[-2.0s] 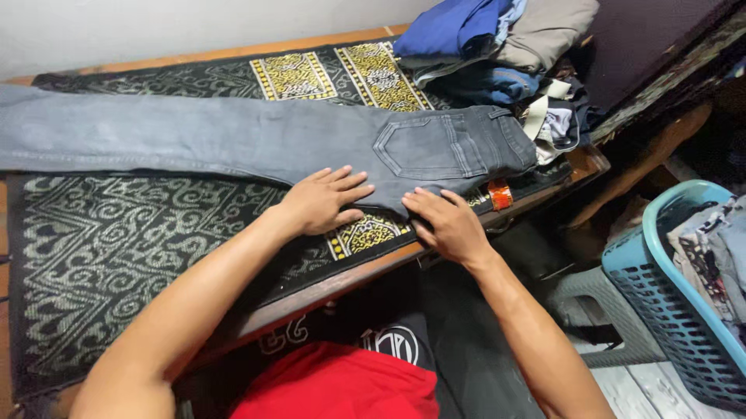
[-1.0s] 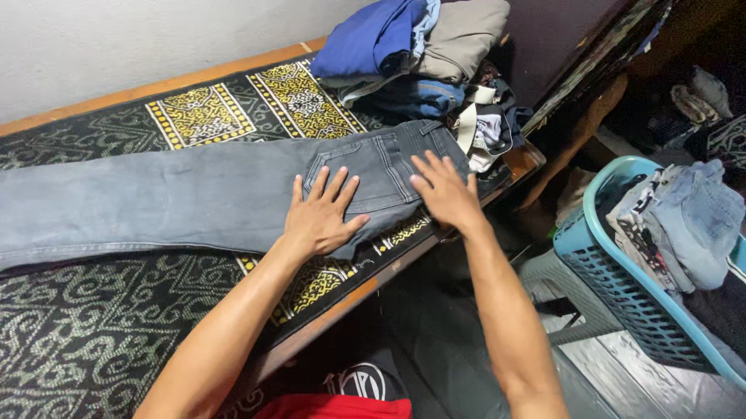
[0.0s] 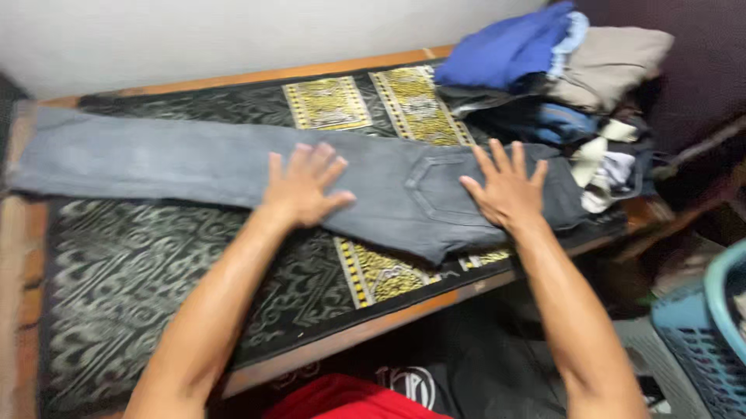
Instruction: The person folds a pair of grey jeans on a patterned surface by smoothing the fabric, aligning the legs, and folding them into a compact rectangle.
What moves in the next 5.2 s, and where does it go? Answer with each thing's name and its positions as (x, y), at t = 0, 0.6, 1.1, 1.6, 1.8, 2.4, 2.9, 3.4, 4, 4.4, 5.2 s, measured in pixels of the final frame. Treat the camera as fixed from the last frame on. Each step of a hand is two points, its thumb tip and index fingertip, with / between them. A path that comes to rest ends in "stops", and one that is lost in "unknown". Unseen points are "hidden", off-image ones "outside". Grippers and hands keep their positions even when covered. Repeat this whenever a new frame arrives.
grey jeans: (309, 180) (309, 180) (309, 180) (309, 180) (309, 180) (309, 180) (309, 180) (309, 180) (309, 180) (309, 169) (310, 164)
left hand: (351, 196)/(339, 156) (288, 155)/(285, 126) (152, 115)/(114, 83) (165, 125)/(164, 99) (119, 116)/(115, 91) (83, 94)/(74, 63) (86, 116)/(39, 83) (134, 129)/(121, 97) (366, 190)/(365, 155) (394, 256)/(404, 220) (374, 212)/(366, 179)
right hand: (461, 180)/(477, 145) (292, 144)/(291, 118) (283, 159)/(291, 124) (167, 119)/(151, 87) (147, 118)/(132, 86) (152, 122)/(140, 90) (141, 121)/(132, 95) (311, 200)/(317, 164) (430, 185)/(451, 152) (439, 248)/(439, 219) (453, 197)/(462, 195)

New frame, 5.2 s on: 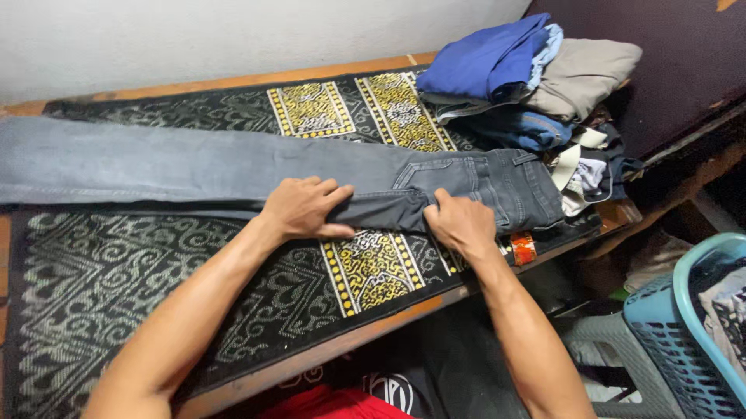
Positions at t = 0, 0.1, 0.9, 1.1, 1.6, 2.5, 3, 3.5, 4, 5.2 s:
grey jeans: (286, 172) (289, 173) (287, 172) (281, 177) (300, 171) (291, 155) (353, 153) (372, 164) (377, 171) (374, 176)
left hand: (354, 222)/(345, 187) (351, 226)/(346, 196) (375, 208)/(348, 205) (374, 207)/(351, 197) (230, 221)/(229, 184) (4, 142)/outside (244, 143)/(244, 119) (167, 179)/(168, 141) (191, 198)/(215, 170) (230, 145)/(234, 123)
right hand: (434, 204)/(444, 201) (437, 207)/(447, 205) (439, 203)/(449, 200) (394, 203)/(392, 181) (320, 180)/(325, 150) (153, 163)/(164, 128) (295, 93)/(280, 88) (311, 140)/(323, 92) (319, 155)/(335, 107) (249, 157)/(242, 122)

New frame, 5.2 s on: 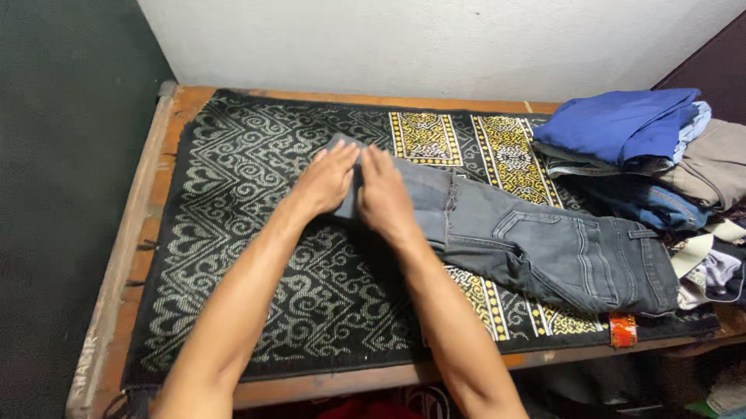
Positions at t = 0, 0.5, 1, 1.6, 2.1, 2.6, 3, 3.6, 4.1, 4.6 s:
grey jeans: (490, 230) (490, 230) (490, 230) (490, 230) (490, 230) (487, 238) (511, 248) (589, 273) (597, 265) (610, 271)
left hand: (349, 167)/(356, 147) (355, 184)/(353, 155) (429, 250)/(431, 229) (422, 259)/(431, 244) (402, 231)/(412, 217) (322, 177)/(305, 177) (416, 212)/(380, 181) (504, 287)/(521, 247) (490, 269)/(537, 260) (537, 288)/(557, 267)
right hand: (365, 183)/(367, 150) (422, 207)/(444, 181) (463, 252)/(471, 236) (454, 250)/(468, 250) (432, 229)/(437, 207) (420, 231)/(434, 227) (446, 270)/(454, 249) (534, 267)/(517, 251) (648, 304)/(639, 297) (716, 320)/outside

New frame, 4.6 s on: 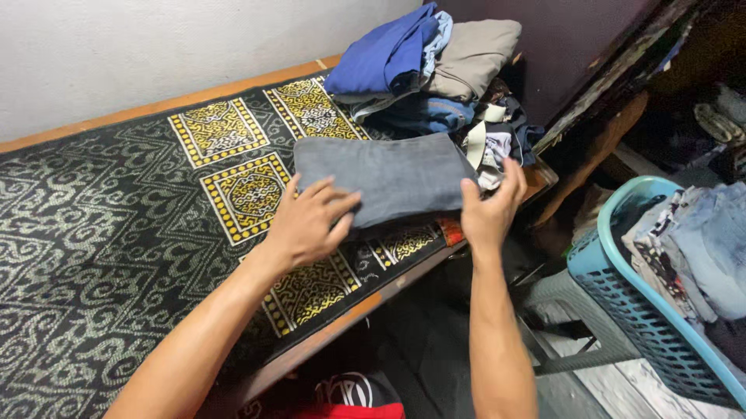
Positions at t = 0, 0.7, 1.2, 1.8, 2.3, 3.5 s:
grey jeans: (385, 180) (377, 185) (383, 189) (352, 174) (166, 223) (216, 223)
left hand: (343, 223)/(354, 197) (365, 179)/(348, 149) (334, 203)/(289, 175) (300, 193)/(272, 166) (79, 258)/(24, 232) (185, 196)/(156, 175)
right hand: (469, 181)/(508, 156) (392, 176)/(398, 153) (453, 191)/(494, 184) (429, 170)/(465, 140) (263, 198)/(282, 166) (258, 231)/(297, 241)

